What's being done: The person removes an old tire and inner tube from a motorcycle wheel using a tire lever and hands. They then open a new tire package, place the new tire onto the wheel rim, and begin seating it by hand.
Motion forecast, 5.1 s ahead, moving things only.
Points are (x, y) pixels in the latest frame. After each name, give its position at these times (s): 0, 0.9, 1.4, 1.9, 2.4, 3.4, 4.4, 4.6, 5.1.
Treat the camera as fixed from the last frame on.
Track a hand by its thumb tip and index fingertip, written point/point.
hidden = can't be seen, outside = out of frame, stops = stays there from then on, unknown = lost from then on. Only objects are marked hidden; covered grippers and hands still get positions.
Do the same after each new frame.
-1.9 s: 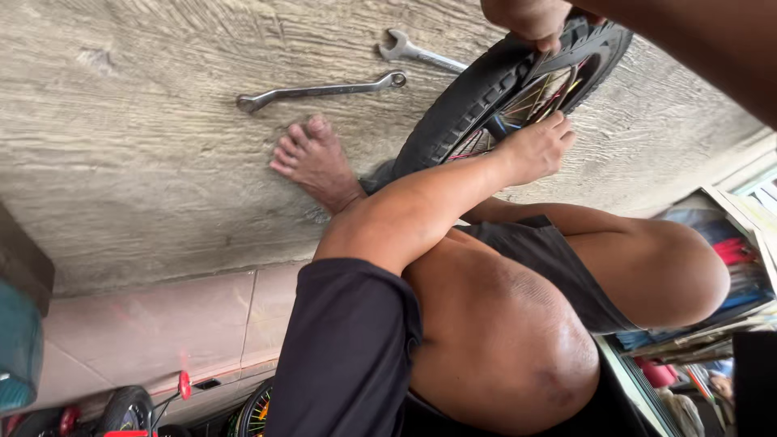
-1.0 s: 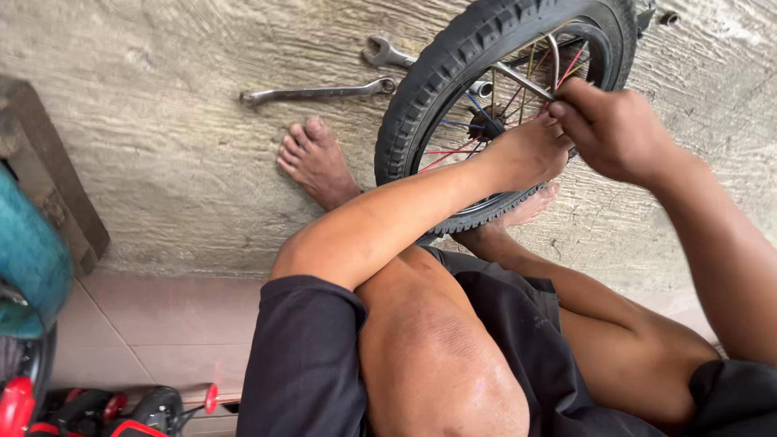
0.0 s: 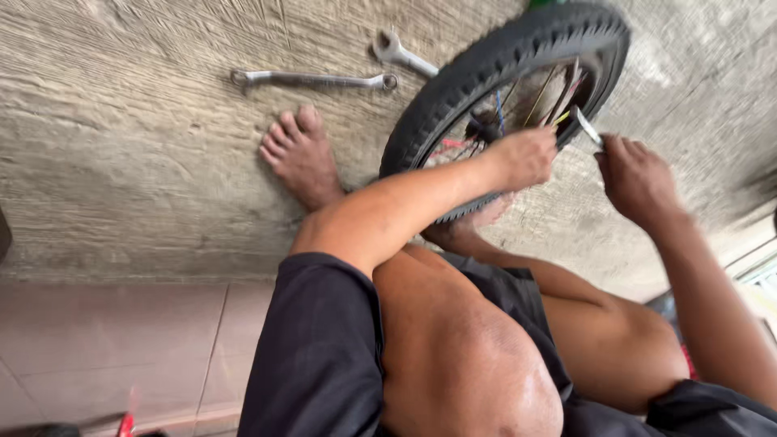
small spoked wheel with black tire: (503, 114) (526, 123) (531, 129) (533, 134) (510, 116) (522, 102) (529, 103) (537, 104) (524, 122)
black-handled screwdriver: (597, 140) (631, 61) (563, 37) (578, 57) (560, 105) (616, 132) (574, 56) (513, 43) (492, 67)
bent metal tire lever: (568, 91) (578, 102) (579, 106) (583, 111) (578, 80) (592, 66) (582, 76) (598, 81) (577, 102)
left hand: (536, 168)/(527, 169) (562, 176)/(551, 170) (566, 176)/(556, 169) (571, 181)/(567, 172) (550, 164)/(545, 161) (541, 151)/(544, 133) (558, 144)/(556, 133) (562, 148)/(562, 134) (564, 139)/(561, 130)
right hand: (599, 154)/(607, 143) (651, 78)/(626, 61) (311, 121)/(294, 103) (562, 80)/(557, 49) (563, 119)/(573, 94) (619, 171)/(630, 146) (379, 114)/(366, 80) (406, 112)/(394, 78) (360, 117)/(356, 88)

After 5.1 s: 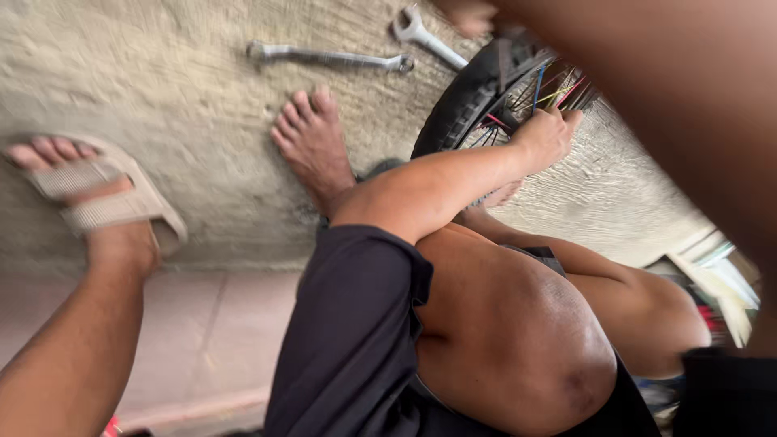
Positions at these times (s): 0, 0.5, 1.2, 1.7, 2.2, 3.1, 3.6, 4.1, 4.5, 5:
small spoked wheel with black tire: (522, 107) (523, 102) (503, 89) (476, 127) (536, 90) (512, 114) (513, 127) (510, 133) (502, 117) (508, 117)
black-handled screwdriver: (504, 49) (609, 109) (556, 111) hidden hidden (581, 35) (577, 44) (591, 139) (607, 141) (643, 99)
bent metal tire lever: (574, 87) (581, 85) (575, 54) (574, 65) (573, 76) (573, 123) (571, 136) (569, 143) (559, 136) (569, 131)
left hand: (561, 124)/(558, 115) (547, 145)/(543, 137) (531, 135)/(527, 130) (561, 139)/(573, 118) (562, 156)/(568, 143) (527, 171)/(523, 165) (532, 190)/(526, 185) (524, 190)/(520, 183) (512, 179)/(507, 172) (523, 179)/(515, 170)
right hand: (367, 99)/(364, 68) (622, 136)/(628, 98) (575, 132)/(573, 108) (362, 121)/(348, 114) (409, 114)/(403, 104) (325, 72)/(306, 64) (316, 89)/(304, 94) (590, 163)/(600, 146) (621, 160)/(622, 141) (427, 144)/(414, 147)

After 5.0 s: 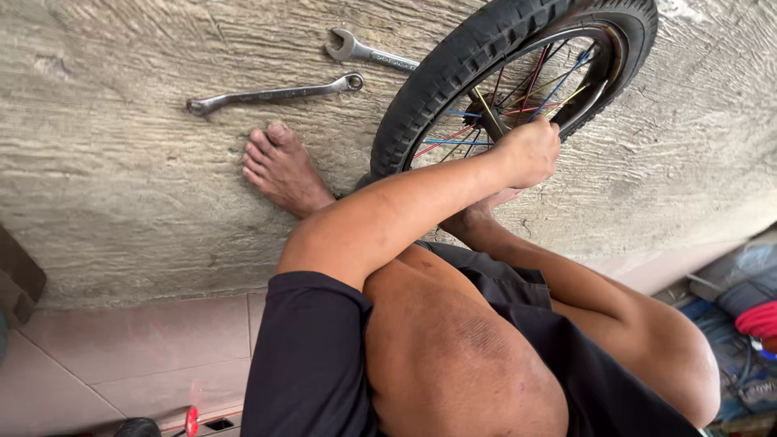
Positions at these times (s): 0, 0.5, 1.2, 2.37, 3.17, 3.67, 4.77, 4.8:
small spoked wheel with black tire: (512, 100) (533, 120) (495, 110) (548, 79) (491, 104) (487, 106) (509, 65) (510, 64)
black-handled screwdriver: (639, 67) outside (571, 129) hidden (616, 83) (577, 119) (518, 2) (517, 2)
bent metal tire lever: (588, 103) (600, 110) (574, 108) hidden (564, 89) (543, 118) (591, 66) (593, 65)
left hand: (538, 166)/(530, 156) (570, 178)/(566, 163) (520, 169)/(513, 164) (582, 169)/(583, 158) (510, 162)/(521, 144) (389, 89)/(350, 35) outside outside
right hand: (386, 160)/(369, 167) (459, 69)/(457, 65) (576, 147)/(585, 131) (454, 136)/(446, 120) (607, 107)/(621, 90) (573, 130)/(573, 119) (524, 12)/(538, 16) (525, 17)/(536, 19)

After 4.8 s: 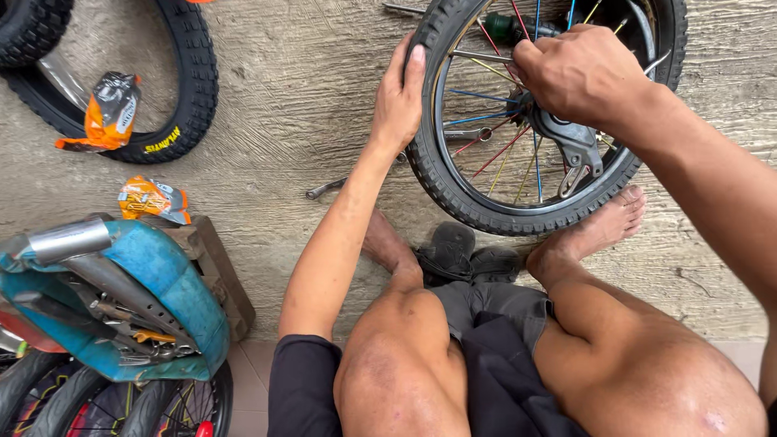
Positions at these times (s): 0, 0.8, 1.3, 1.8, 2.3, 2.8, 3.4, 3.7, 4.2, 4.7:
small spoked wheel with black tire: (544, 104) (548, 88) (551, 77) (541, 84) (537, 89) (538, 87) (537, 87) (540, 84) (528, 92) (544, 112)
black-handled screwdriver: (510, 59) (486, 129) (455, 71) (467, 81) (464, 118) (477, 122) (480, 95) (479, 100) (490, 103) (463, 74)
bent metal tire lever: (643, 73) (585, 134) (555, 166) (525, 177) (510, 178) (509, 178) (517, 165) (499, 163) (502, 173) (493, 169)
right hand: (521, 67)/(537, 63) (515, 126)/(520, 109) (484, 82)/(459, 66) (505, 106)/(479, 73) (495, 125)/(471, 102) (506, 125)/(487, 106) (491, 107)/(474, 74) (510, 129)/(482, 81) (506, 121)/(483, 97) (495, 76)/(463, 65)

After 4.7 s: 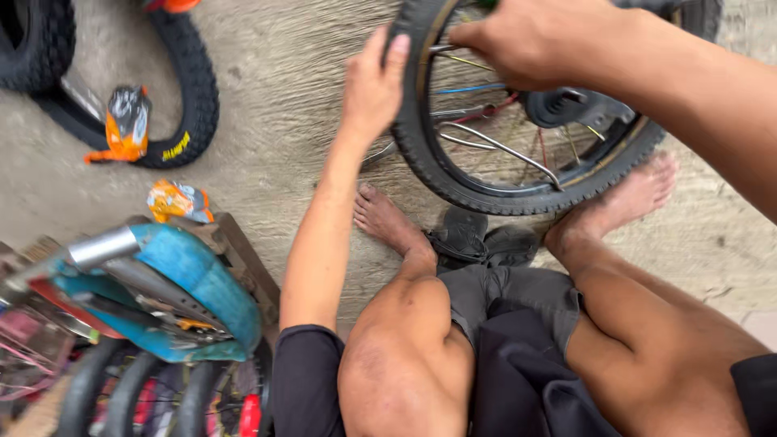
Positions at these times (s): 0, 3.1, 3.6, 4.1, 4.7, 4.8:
small spoked wheel with black tire: (552, 79) (535, 120) (540, 119) (536, 91) (536, 73) (536, 79)
black-handled screwdriver: (459, 46) hidden hidden hidden outside outside
bent metal tire lever: (500, 146) (464, 158) (464, 158) hidden hidden hidden
left hand: (403, 39)/(400, 30) (450, 245)/(447, 193) (489, 258)/(478, 211) (525, 254)/(498, 215) (532, 214)/(506, 175) (536, 224)/(512, 180)

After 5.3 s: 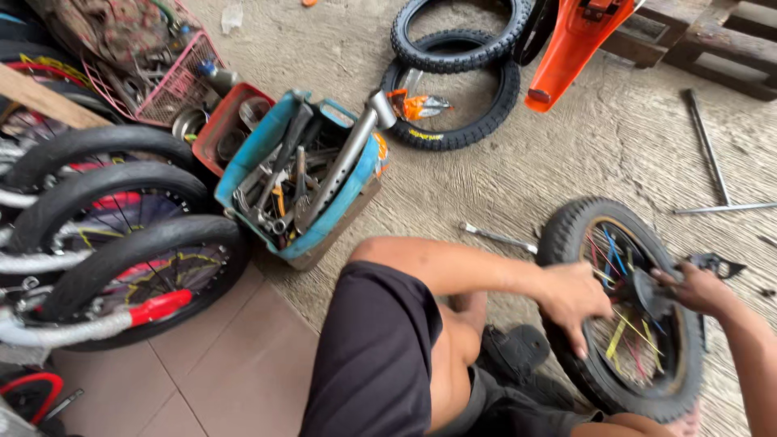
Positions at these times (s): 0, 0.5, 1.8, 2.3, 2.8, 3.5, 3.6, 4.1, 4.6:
small spoked wheel with black tire: (619, 310) (618, 281) (557, 250) (535, 245) (535, 243) (613, 237) (621, 241) (627, 228) (648, 205)
left hand: (578, 359)/(602, 320) (601, 310)/(600, 281) (524, 274)/(512, 239) (504, 289)/(495, 243) (526, 329)/(514, 289) (524, 299)/(533, 264) (543, 293)/(555, 265) (613, 233)/(621, 160) (644, 218)/(637, 168)
right hand: (639, 269)/(657, 260) (627, 318)/(628, 270) (547, 249)/(550, 219) (514, 247)/(512, 219) (502, 233)/(507, 222) (589, 246)/(605, 234) (603, 250)/(613, 239) (614, 255)/(617, 246) (620, 243)/(642, 236)

